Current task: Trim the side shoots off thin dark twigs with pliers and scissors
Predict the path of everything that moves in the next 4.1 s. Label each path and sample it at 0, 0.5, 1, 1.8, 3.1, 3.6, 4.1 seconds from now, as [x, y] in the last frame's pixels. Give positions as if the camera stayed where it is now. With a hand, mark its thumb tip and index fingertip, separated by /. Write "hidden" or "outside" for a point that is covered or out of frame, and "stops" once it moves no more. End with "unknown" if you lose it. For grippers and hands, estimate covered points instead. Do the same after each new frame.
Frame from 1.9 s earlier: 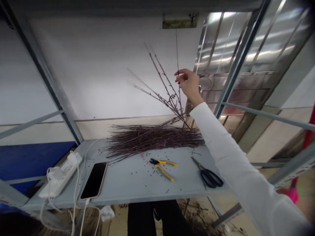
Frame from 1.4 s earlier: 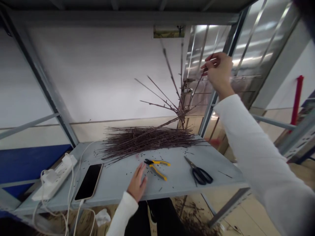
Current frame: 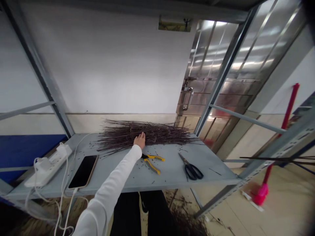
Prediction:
bunch of thin dark twigs: hidden hidden [213, 156] [173, 141] [148, 163] [146, 157] [139, 153]
left hand: [149, 141]/[148, 135] [214, 196]/[215, 166] [168, 189]/[169, 189] [150, 176]/[157, 178] [128, 202]/[131, 198] [134, 193]/[136, 196] [126, 194]/[130, 195]

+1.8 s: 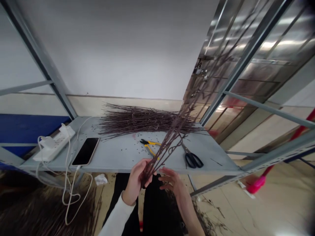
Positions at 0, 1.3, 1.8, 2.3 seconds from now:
bunch of thin dark twigs: [175, 128] [146, 148] [145, 142] [138, 139]
left hand: [146, 161]/[154, 163] [125, 182]/[129, 178] [131, 174]/[133, 177] [122, 175]/[127, 176]
right hand: [177, 174]/[165, 170] [147, 152]/[148, 149] [151, 144]/[149, 148] [150, 134]/[147, 138]

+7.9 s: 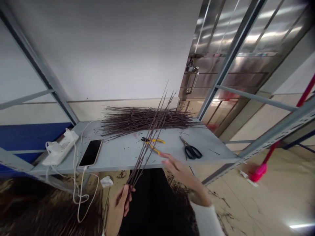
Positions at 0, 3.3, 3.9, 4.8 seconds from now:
bunch of thin dark twigs: hidden [145, 154] [149, 153] [152, 152]
right hand: [167, 160]/[162, 156] [133, 183]/[135, 178] [139, 188]/[139, 180] [194, 152]/[195, 150]

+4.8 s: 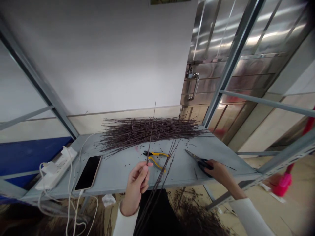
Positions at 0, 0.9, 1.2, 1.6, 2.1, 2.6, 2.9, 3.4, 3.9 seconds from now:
bunch of thin dark twigs: [155, 178] [157, 175] [159, 175] [159, 177] [157, 174] [161, 178] [160, 198] [162, 206] [157, 191]
black-handled scissors: [202, 163] [192, 177] [186, 174] [184, 171] [189, 171] [184, 171] [182, 169] [184, 169] [183, 172]
left hand: [148, 166]/[150, 168] [151, 169]/[154, 171] [153, 172]/[155, 172] [153, 175]/[156, 174] [155, 176]/[157, 176] [154, 175]/[160, 180] [159, 177]/[165, 183] [156, 177]/[162, 181] [153, 176]/[156, 174]
right hand: [205, 168]/[205, 165] [184, 177]/[185, 166] [178, 180]/[181, 169] [179, 169]/[184, 163] [189, 172]/[194, 167] [179, 175]/[185, 165] [175, 174]/[179, 162] [175, 170]/[184, 163] [173, 169]/[180, 164]

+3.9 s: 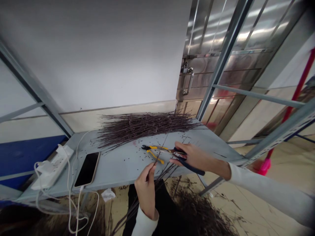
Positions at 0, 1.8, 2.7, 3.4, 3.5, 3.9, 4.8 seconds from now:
bunch of thin dark twigs: [157, 180] [150, 180] [153, 176] [153, 177] [152, 177] [152, 176] [158, 193]
yellow-handled pliers: [153, 151] [152, 151] [209, 140] [175, 153] [172, 155] [171, 156] [165, 154]
black-handled scissors: [183, 158] [200, 152] stops
left hand: [153, 167]/[156, 165] [137, 173]/[141, 172] [142, 172]/[146, 170] [142, 172]/[146, 169] [142, 173]/[146, 169] [143, 173]/[149, 170] [147, 173]/[152, 173]
right hand: [171, 159]/[178, 154] [157, 162]/[157, 148] [209, 144]/[206, 142] [177, 163]/[173, 154] [175, 165]/[170, 156] [174, 167]/[168, 157] [172, 155]/[169, 146]

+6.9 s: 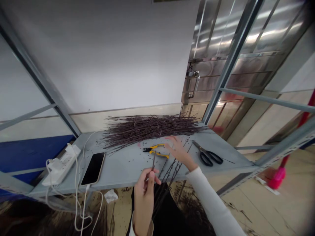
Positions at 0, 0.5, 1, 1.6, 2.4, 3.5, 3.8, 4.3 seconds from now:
bunch of thin dark twigs: [163, 184] [164, 184] [161, 183] [161, 170] [167, 170] [154, 165] [159, 170] [161, 168]
left hand: [155, 171]/[158, 173] [157, 171]/[159, 173] [155, 170]/[155, 172] [161, 166]/[159, 168] [158, 161]/[157, 165] [150, 163]/[148, 167] [152, 165]/[152, 169] [154, 166]/[155, 163]
right hand: [166, 143]/[165, 139] [184, 181]/[174, 182] [158, 191]/[158, 190] [156, 183]/[154, 184] [168, 172]/[167, 176] [199, 167]/[192, 164] [207, 156]/[206, 156] [207, 157]/[207, 154]

